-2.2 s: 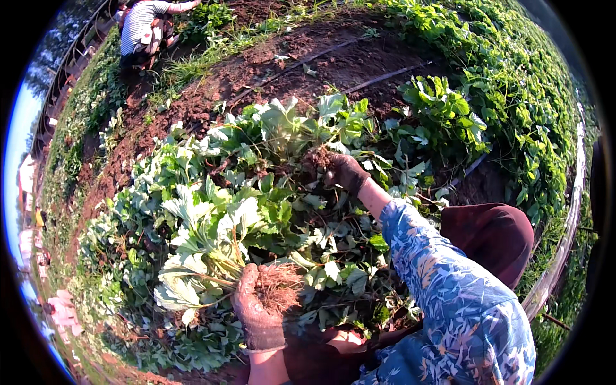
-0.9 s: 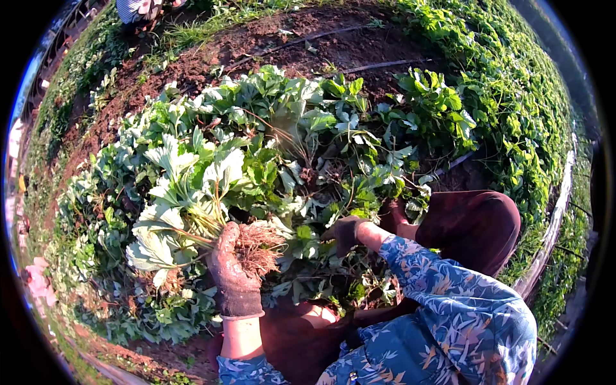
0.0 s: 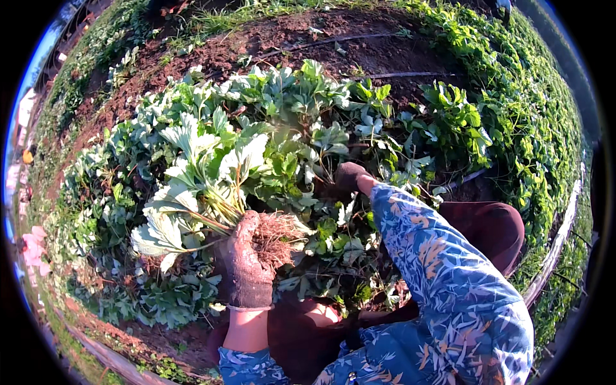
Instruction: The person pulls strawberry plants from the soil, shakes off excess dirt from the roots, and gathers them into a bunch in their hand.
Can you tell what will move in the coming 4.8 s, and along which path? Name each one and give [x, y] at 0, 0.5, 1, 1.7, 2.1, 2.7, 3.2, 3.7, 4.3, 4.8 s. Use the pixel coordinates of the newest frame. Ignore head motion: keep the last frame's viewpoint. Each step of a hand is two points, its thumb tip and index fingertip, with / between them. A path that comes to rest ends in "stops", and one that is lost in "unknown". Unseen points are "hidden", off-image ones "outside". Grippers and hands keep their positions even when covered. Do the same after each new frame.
large bunch of strawberry plants: [214, 202] [221, 199] [235, 205] [290, 188] [307, 181] [296, 165] [299, 176] [285, 186] [267, 181] [269, 186]
strawberry plant with roots: [325, 154] [337, 147] [363, 197] hidden hidden hidden hidden hidden hidden hidden
left hand: [250, 215]/[258, 215] [262, 211]/[270, 211] [280, 217]/[284, 215] [328, 222]/[332, 215] [335, 239]/[337, 221] [291, 228]/[311, 219] [292, 232]/[301, 226] [292, 220]/[302, 217] [308, 218]/[311, 209] [301, 225]/[310, 215]
right hand: [330, 173]/[332, 178] [350, 163]/[346, 162] [355, 184]/[360, 181] [347, 230]/[351, 221] [348, 238]/[346, 226] [349, 225]/[337, 220] [338, 218]/[330, 218] [344, 202]/[345, 202] [334, 187]/[335, 194] [346, 177]/[346, 175]

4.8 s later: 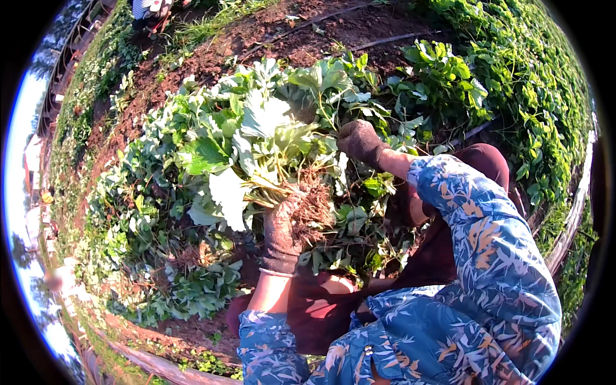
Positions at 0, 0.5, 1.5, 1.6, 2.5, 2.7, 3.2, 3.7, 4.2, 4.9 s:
large bunch of strawberry plants: [258, 168] [256, 174] [202, 194] [203, 195] [228, 187] [231, 177] [275, 157] [235, 185] [190, 187] [218, 183]
strawberry plant with broad leaves: hidden hidden [346, 155] [352, 158] [340, 129] [347, 127] [329, 153] hidden hidden hidden
strawberry plant with roots: hidden hidden hidden hidden hidden hidden hidden [329, 113] [329, 113] [308, 126]
left hand: [291, 198]/[300, 188] [286, 201]/[292, 193] [240, 213]/[239, 195] [242, 211]/[240, 190] [269, 197]/[276, 191] [286, 197]/[294, 194] [308, 206]/[303, 188] [258, 206]/[257, 197] [223, 199]/[238, 189] [250, 191]/[264, 179]
right hand: [332, 148]/[334, 147] [323, 187]/[323, 186] [355, 167]/[366, 164] [357, 173]/[367, 173] [342, 153]/[331, 146] [336, 176]/[323, 167] [325, 186]/[316, 175] [320, 201]/[327, 197] [349, 139]/[357, 139] [324, 134]/[319, 136]

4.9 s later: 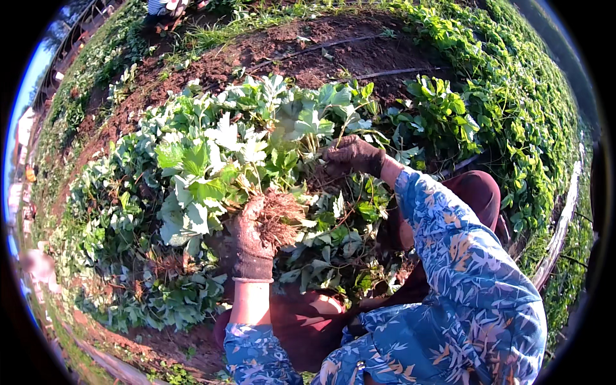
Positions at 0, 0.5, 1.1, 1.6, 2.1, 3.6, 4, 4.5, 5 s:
large bunch of strawberry plants: [223, 188] [246, 187] [254, 182] [254, 176] [231, 179] [247, 182] [250, 181] [251, 177] [194, 193]
strawberry plant with roots: [316, 144] [296, 168] hidden hidden hidden hidden hidden hidden hidden
left hand: [256, 199]/[270, 190] [289, 202]/[294, 196] [288, 202]/[291, 192] [277, 199]/[290, 198] [259, 215]/[269, 197] [291, 202]/[300, 201] [284, 203]/[288, 198] [278, 200]/[294, 204] [231, 206]/[243, 199]
right hand: [331, 153]/[325, 155] [309, 206]/[305, 200] [324, 213]/[325, 202] [325, 193]/[330, 189] [352, 217]/[352, 209] [305, 198]/[296, 190] [304, 176]/[307, 183] [292, 192]/[293, 199] [358, 226]/[354, 216]

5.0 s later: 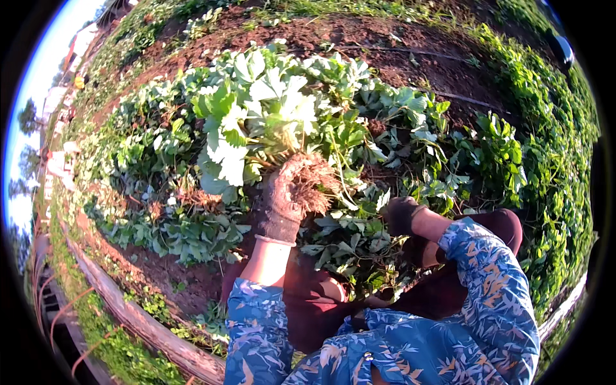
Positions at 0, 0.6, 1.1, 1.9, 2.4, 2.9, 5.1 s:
large bunch of strawberry plants: [265, 135] [157, 278] [213, 363] [271, 328] [256, 330] hidden hidden
small bunch of strawberry plants: hidden hidden hidden hidden hidden [391, 123] [366, 124]
left hand: [295, 160]/[309, 158] [174, 267]/[175, 257] [214, 351]/[215, 344] [314, 309]/[310, 309] [292, 317]/[294, 311] [179, 187]/[179, 158] [361, 175]/[357, 167]
right hand: [394, 226]/[394, 216] [396, 209]/[390, 203] [416, 217]/[412, 207] [413, 226]/[409, 220] [394, 210]/[395, 204] [394, 155]/[392, 154] [368, 164]/[364, 158]

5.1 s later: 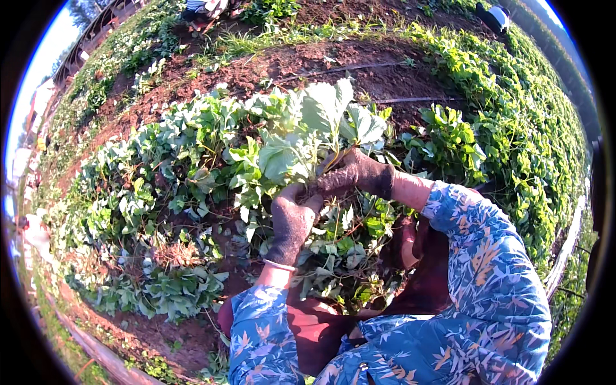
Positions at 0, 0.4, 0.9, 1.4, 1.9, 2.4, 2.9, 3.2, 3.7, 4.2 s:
small bunch of strawberry plants: [313, 149] [299, 166] [321, 170] [291, 171] [227, 172] [208, 188] [204, 190] [211, 193] [224, 188] [239, 189]
leafy strawberry plant with runner: hidden hidden hidden [295, 117] [295, 117] [295, 117] [286, 117] [293, 124] [338, 135] [355, 126]
left hand: [318, 198]/[313, 192] [297, 191]/[294, 186] [297, 194]/[316, 197] [296, 192]/[304, 191] [265, 177]/[269, 172] [227, 175]/[241, 189] [226, 177]/[238, 176] [232, 176]/[243, 175] [256, 176]/[266, 175] [282, 181]/[286, 178]
right hand: [321, 186]/[317, 181] [328, 207]/[321, 195] [325, 198]/[317, 189] [334, 201]/[338, 197] [328, 221]/[326, 219] [274, 214]/[269, 202] [292, 140]/[300, 144] [304, 157]/[306, 157] [348, 158]/[346, 157] [354, 163]/[349, 163]

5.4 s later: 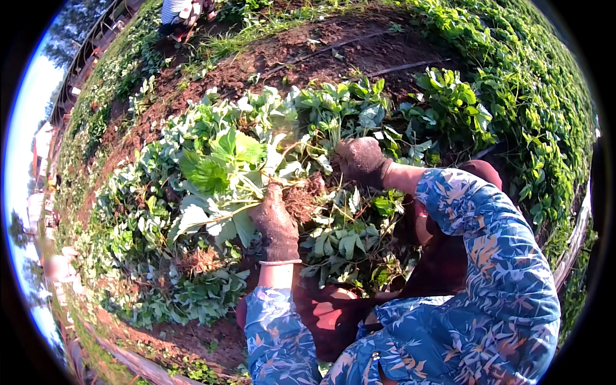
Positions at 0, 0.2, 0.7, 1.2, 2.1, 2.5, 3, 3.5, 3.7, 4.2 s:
small bunch of strawberry plants: [241, 188] [231, 184] [243, 188] [244, 182] [272, 170] [265, 165] [269, 168] [255, 174] [252, 182] [219, 180]
thin runner stem: hidden [306, 97] [314, 89] [320, 100] hidden hidden hidden hidden hidden hidden
left hand: [267, 180]/[261, 176] [267, 183]/[251, 174] [274, 181]/[273, 176] [276, 180]/[284, 174] [307, 186]/[309, 181] [298, 189]/[306, 187] [293, 191]/[298, 188] [278, 184]/[283, 179] [283, 190]/[290, 183] [243, 187]/[247, 171]
right hand: [341, 161]/[348, 160] [333, 155]/[334, 152] [336, 153]/[340, 153] [342, 124]/[346, 129] [312, 179]/[310, 176] [323, 173]/[323, 168] [318, 158]/[321, 165] [342, 205]/[329, 201] [321, 173]/[302, 150] [342, 162]/[343, 160]

